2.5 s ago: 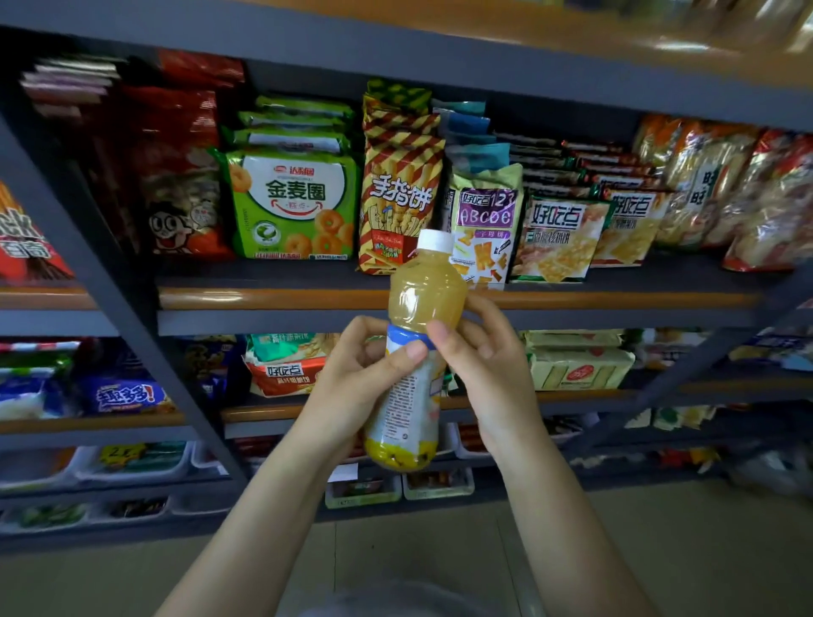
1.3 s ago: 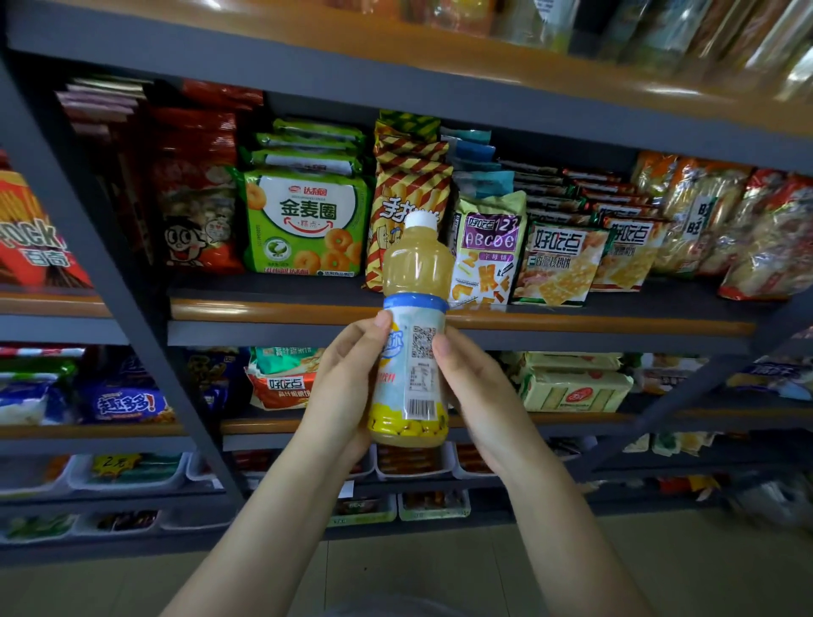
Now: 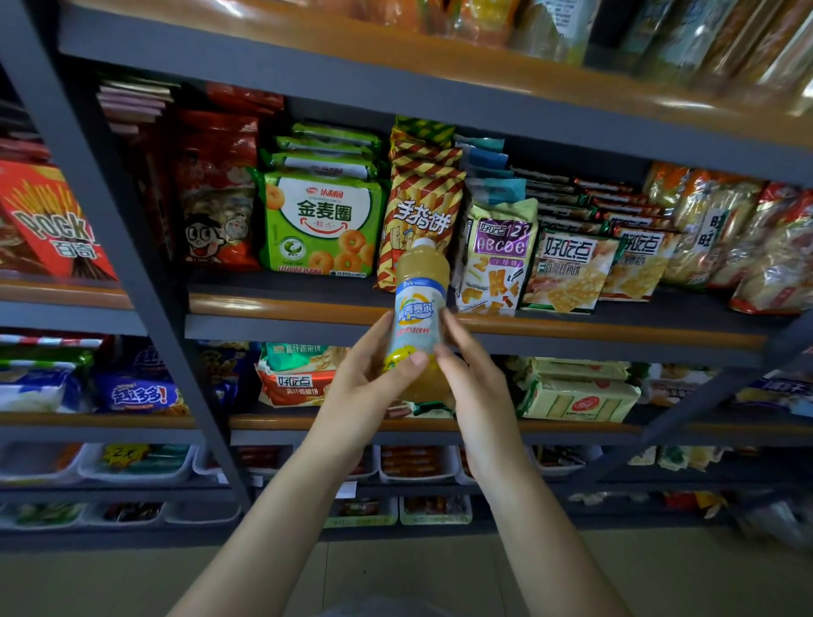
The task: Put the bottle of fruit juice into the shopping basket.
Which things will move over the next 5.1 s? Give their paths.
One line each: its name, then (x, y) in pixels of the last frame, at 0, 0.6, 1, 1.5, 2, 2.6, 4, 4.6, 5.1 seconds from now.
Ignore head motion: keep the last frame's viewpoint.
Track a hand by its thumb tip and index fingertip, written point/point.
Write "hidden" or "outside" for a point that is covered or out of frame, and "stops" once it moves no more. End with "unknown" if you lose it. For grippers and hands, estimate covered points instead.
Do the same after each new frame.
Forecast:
yellow juice bottle with white cap and blue label: (419, 321) (423, 318) (434, 261) (420, 343) (420, 384) (529, 311) outside (702, 4) outside
left hand: (425, 360)/(402, 312) (425, 356)/(412, 301) (458, 287)/(426, 234) (397, 310)/(410, 315) (416, 354)/(426, 359) (576, 337)/(552, 282) (784, 75)/(695, 99) (757, 72)/(678, 104) (694, 90)/(646, 63)
right hand: (431, 342)/(439, 303) (466, 342)/(457, 315) (469, 272)/(453, 247) (446, 318)/(447, 353) (433, 372)/(426, 361) (617, 336)/(576, 289) outside outside/(763, 7) outside

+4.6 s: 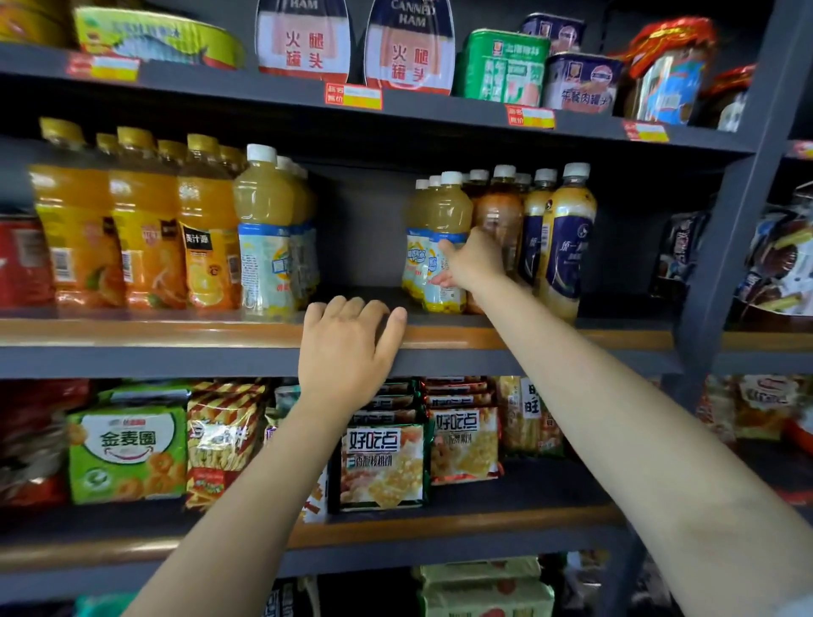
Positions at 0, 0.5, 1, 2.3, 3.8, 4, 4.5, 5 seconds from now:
yellow juice bottle with white cap and blue label: (267, 232) (267, 232) (270, 231) (147, 513) outside outside hidden hidden
left hand: (393, 307)/(375, 325) (346, 325)/(328, 307) (265, 335)/(250, 308) (112, 542)/(130, 511) outside outside unknown
right hand: (443, 243)/(450, 251) (401, 259)/(406, 250) (238, 259)/(251, 253) (173, 507)/(149, 494) outside outside unknown

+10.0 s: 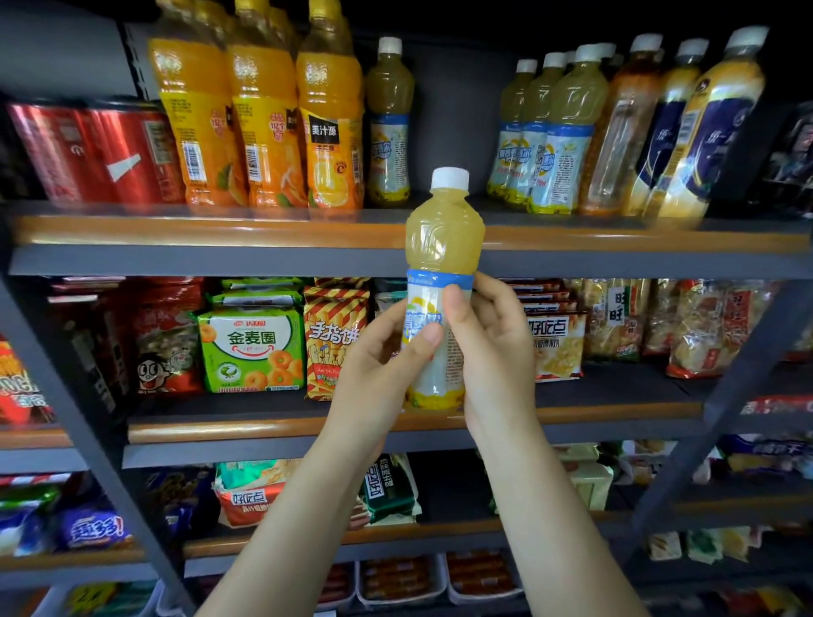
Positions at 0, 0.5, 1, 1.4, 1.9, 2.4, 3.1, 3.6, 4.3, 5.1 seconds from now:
yellow juice bottle with white cap and blue label: (440, 290) (438, 294) (433, 297) (420, 295) (440, 293) (486, 230) (539, 111) (489, 137) (478, 141) (478, 141)
left hand: (439, 321)/(439, 298) (422, 311)/(433, 289) (412, 311)/(443, 307) (414, 306)/(417, 295) (418, 281)/(433, 279) (474, 206)/(478, 196) (473, 205)/(417, 217) (458, 200)/(401, 202) (400, 207)/(348, 155) (401, 209)/(351, 156)
right hand: (447, 289)/(453, 273) (447, 284)/(427, 293) (448, 292)/(426, 288) (452, 293)/(439, 273) (463, 287)/(467, 268) (511, 195)/(493, 201) (532, 101)/(570, 73) (488, 128)/(500, 132) (452, 162)/(465, 157) (361, 139)/(390, 148)

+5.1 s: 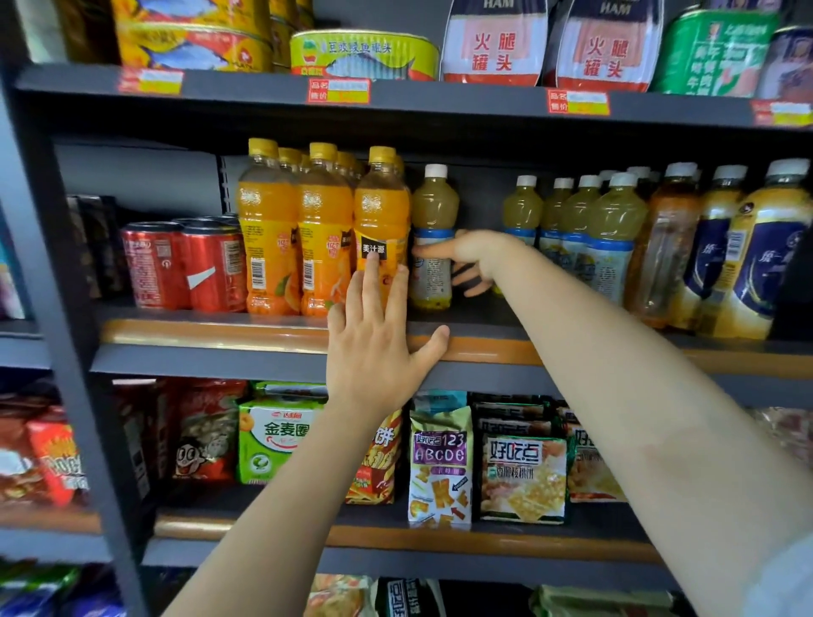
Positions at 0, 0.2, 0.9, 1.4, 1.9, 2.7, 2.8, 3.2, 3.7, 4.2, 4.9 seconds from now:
yellow juice bottle with white cap and blue label: (433, 238) (452, 242) (546, 307) (628, 528) (694, 576) (715, 606) (714, 606) (716, 604) outside outside outside
left hand: (440, 321)/(396, 270) (440, 321)/(396, 270) (496, 341)/(493, 337) (612, 545)/(616, 535) (671, 581)/(641, 561) (670, 601)/(653, 587) (657, 595)/(626, 566) (647, 563)/(655, 582) (674, 599)/(634, 566) (681, 610)/(644, 571) outside/(652, 539)
right hand: (406, 251)/(432, 254) (422, 261)/(446, 252) (496, 312)/(504, 300) (644, 479)/(573, 473) (654, 556)/(629, 575) (678, 583)/(636, 571) (689, 583)/(642, 571) (689, 593)/(655, 556) outside/(667, 609) (724, 616)/(652, 583) outside/(712, 593)

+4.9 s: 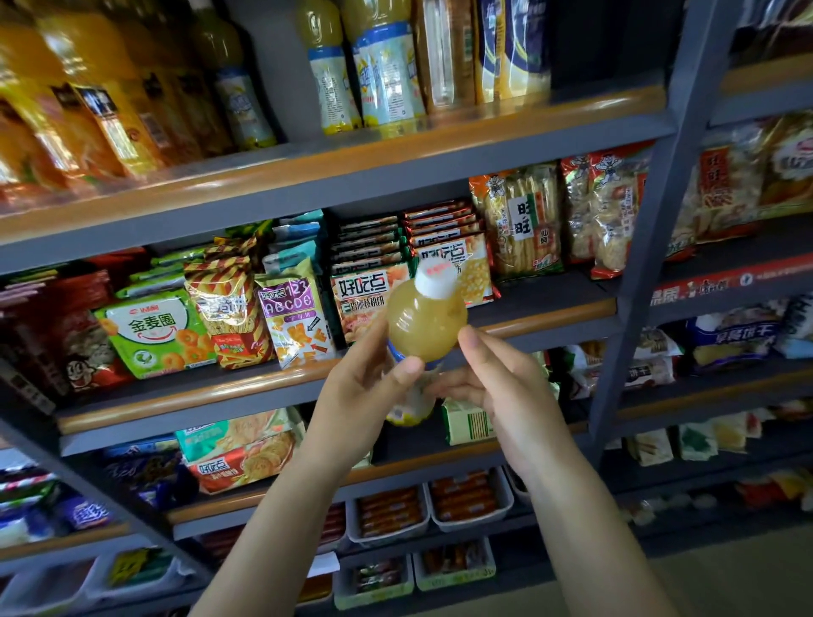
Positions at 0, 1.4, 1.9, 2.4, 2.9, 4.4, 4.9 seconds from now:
yellow juice bottle with white cap and blue label: (420, 341) (391, 354) (393, 383) outside outside (233, 38) (224, 36)
left hand: (422, 351)/(407, 305) (383, 326)/(387, 328) (396, 383)/(397, 375) (341, 146)/(354, 131) (271, 142)/(260, 171) (147, 136)/(91, 76) (142, 137)/(88, 77)
right hand: (460, 333)/(432, 327) (412, 334)/(396, 345) (403, 399)/(401, 386) (365, 172)/(391, 149) (303, 75)/(346, 23) (277, 115)/(298, 72) (208, 93)/(258, 81)

